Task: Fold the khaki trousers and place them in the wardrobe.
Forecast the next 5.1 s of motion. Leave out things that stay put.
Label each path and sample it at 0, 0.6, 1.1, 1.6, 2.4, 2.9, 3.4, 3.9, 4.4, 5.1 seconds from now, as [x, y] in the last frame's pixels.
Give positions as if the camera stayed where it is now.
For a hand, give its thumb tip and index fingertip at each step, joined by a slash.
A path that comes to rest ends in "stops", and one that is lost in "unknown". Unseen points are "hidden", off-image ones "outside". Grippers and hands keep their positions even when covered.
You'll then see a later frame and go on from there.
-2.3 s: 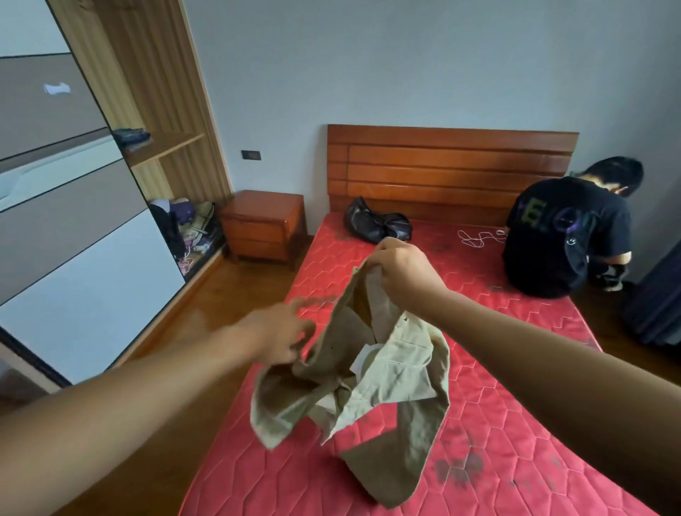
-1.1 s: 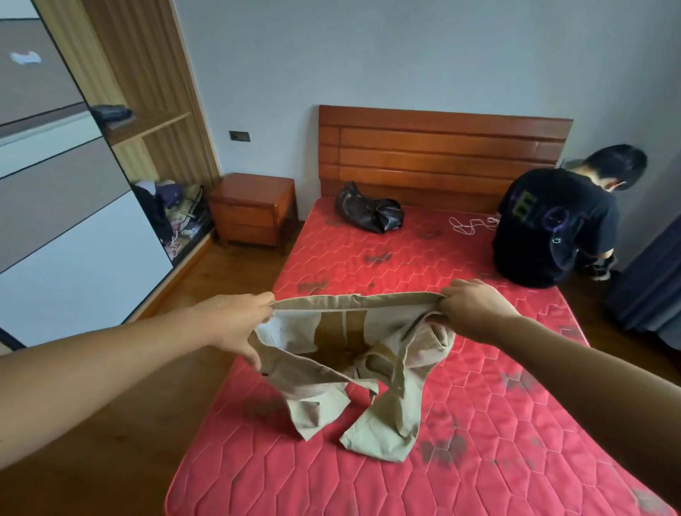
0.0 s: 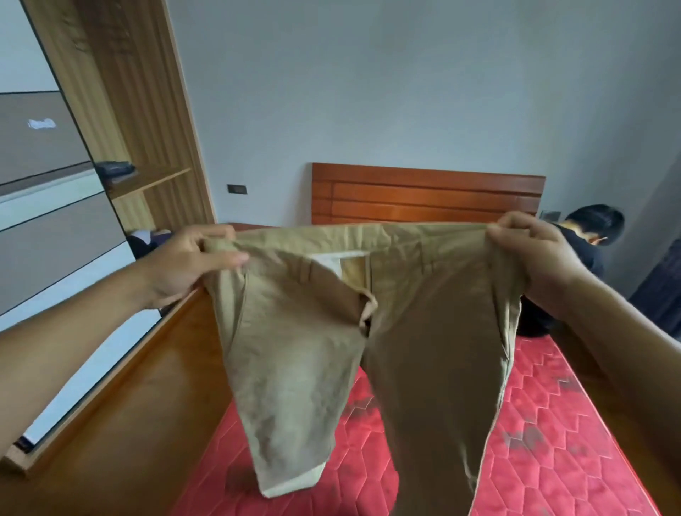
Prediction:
khaki trousers: [372, 325] [369, 351] [372, 397] [359, 407] [337, 417] [355, 418] [368, 363] [333, 334] [306, 319] [308, 306]
left hand: [251, 260]/[234, 267] [316, 270]/[307, 283] [365, 329]/[368, 297] [340, 311]/[359, 301] [313, 330]/[340, 305] [313, 317]/[293, 307] [310, 238]/[308, 212] [332, 217]/[336, 199] [303, 164]/[309, 147] [255, 140]/[273, 120]
right hand: [483, 230]/[494, 244] [426, 276]/[433, 286] [395, 299]/[385, 311] [405, 326]/[407, 294] [397, 330]/[409, 332] [413, 317]/[432, 320] [417, 269]/[423, 229] [375, 271]/[371, 222] [405, 310]/[387, 318] [394, 324]/[387, 318]

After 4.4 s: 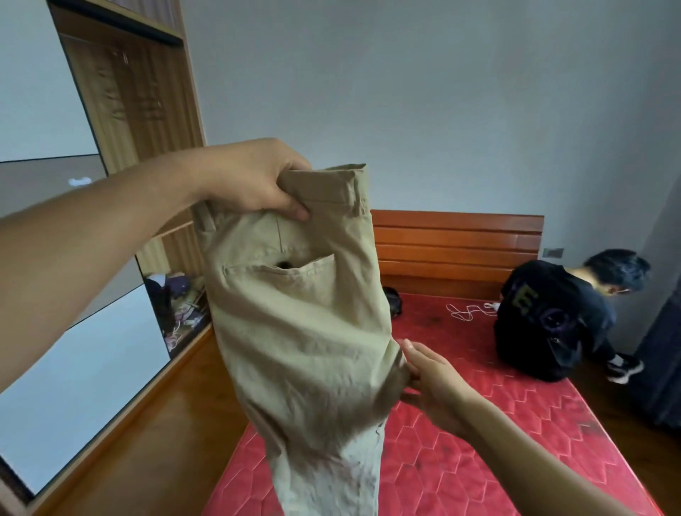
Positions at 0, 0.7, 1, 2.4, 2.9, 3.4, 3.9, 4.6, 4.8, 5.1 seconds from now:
khaki trousers: [309, 351] [305, 340] [302, 352] [387, 371] [390, 485] outside outside outside outside outside
left hand: [306, 217]/[310, 204] [267, 199]/[281, 183] [312, 222]/[321, 207] [316, 276]/[320, 244] [357, 356]/[358, 344] [342, 404]/[343, 400] outside/[330, 499] outside outside outside
right hand: [400, 343]/[386, 352] [388, 355]/[384, 351] [352, 273]/[353, 253] [448, 279]/[436, 265] [447, 376]/[438, 367] [405, 415]/[401, 409] [382, 510]/[391, 499] outside outside outside

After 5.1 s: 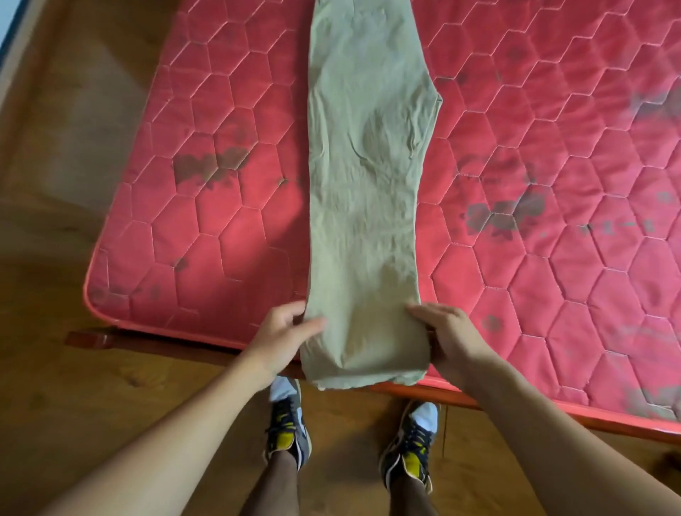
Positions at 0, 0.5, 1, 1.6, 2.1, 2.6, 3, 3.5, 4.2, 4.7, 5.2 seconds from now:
khaki trousers: [365, 186] [363, 218] [362, 204] [365, 172] [369, 198] stops
left hand: [325, 322]/[329, 318] [310, 396]/[305, 347] [298, 362]/[319, 340] [322, 300]/[317, 287] [330, 273]/[324, 238] [333, 235]/[328, 214] [344, 177]/[336, 148] [349, 107]/[343, 88] [348, 74]/[339, 46] [332, 197]/[331, 169] [326, 255]/[327, 234]
right hand: [399, 307]/[400, 323] [405, 403]/[409, 373] [419, 371]/[400, 357] [390, 291]/[393, 296] [371, 274]/[382, 238] [372, 232]/[382, 210] [372, 170]/[382, 142] [363, 103]/[372, 81] [362, 69]/[373, 42] [380, 193]/[385, 166] [391, 247]/[396, 237]

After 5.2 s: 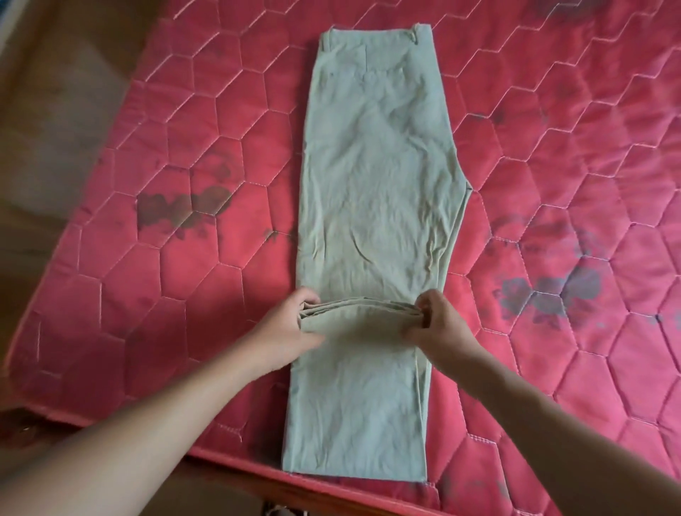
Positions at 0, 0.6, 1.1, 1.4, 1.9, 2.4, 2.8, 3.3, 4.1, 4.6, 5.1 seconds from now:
khaki trousers: [372, 245] [370, 222] [373, 202] [375, 204] [369, 268] [369, 268] [369, 268] [363, 267] [369, 236] [369, 243] [369, 261]
left hand: [319, 341]/[323, 313] [311, 198]/[319, 187] [319, 320]/[319, 310] [312, 320]/[320, 319] [318, 406]/[301, 354] [330, 319]/[329, 280] [344, 250]/[329, 203] [316, 213]/[315, 202] [322, 132]/[311, 121] [304, 315]/[308, 309] [295, 352]/[299, 356]
right hand: [404, 334]/[411, 321] [420, 159]/[413, 169] [402, 323]/[397, 325] [401, 325]/[398, 328] [394, 414]/[401, 362] [364, 343]/[371, 301] [351, 251]/[366, 209] [387, 210]/[393, 210] [408, 129]/[407, 122] [403, 336]/[399, 336] [399, 355]/[411, 372]

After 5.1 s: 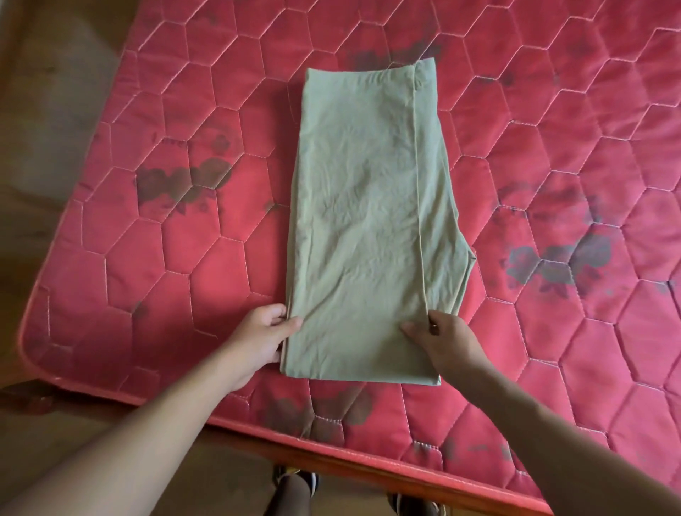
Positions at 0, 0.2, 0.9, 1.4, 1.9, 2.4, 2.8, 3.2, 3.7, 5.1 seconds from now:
khaki trousers: [372, 229] [371, 249] [370, 246] [370, 246] [370, 246] [370, 246] [370, 257] [368, 254] [372, 186] [367, 257]
left hand: [299, 322]/[304, 325] [297, 345]/[297, 346] [334, 268]/[329, 230] [343, 165]/[333, 126] [355, 191]/[339, 151] [326, 328]/[324, 291] [274, 344]/[302, 306] [260, 347]/[304, 319] [299, 216]/[309, 211] [351, 231]/[345, 187]
right hand: [404, 323]/[415, 339] [404, 348]/[422, 355] [372, 276]/[384, 232] [373, 170]/[387, 127] [365, 205]/[375, 169] [386, 338]/[393, 293] [451, 375]/[415, 332] [433, 346]/[420, 333] [417, 224]/[415, 219] [379, 241]/[392, 197]

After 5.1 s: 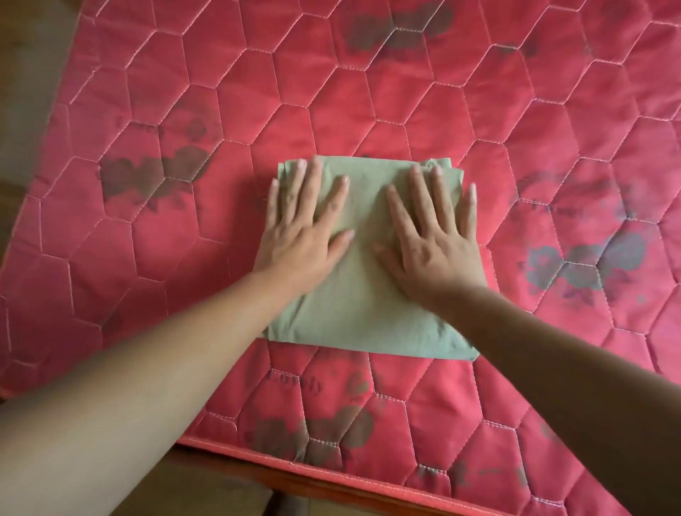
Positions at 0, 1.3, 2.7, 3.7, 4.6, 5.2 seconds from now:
khaki trousers: [367, 261] [369, 312] [396, 222] [397, 228] hidden hidden
left hand: [348, 231]/[341, 179] [324, 247]/[318, 232] [366, 250]/[359, 200] [329, 211]/[287, 180] unknown
right hand: [380, 244]/[395, 191] [391, 270]/[407, 220] [384, 272]/[409, 218] [462, 233]/[491, 228] unknown

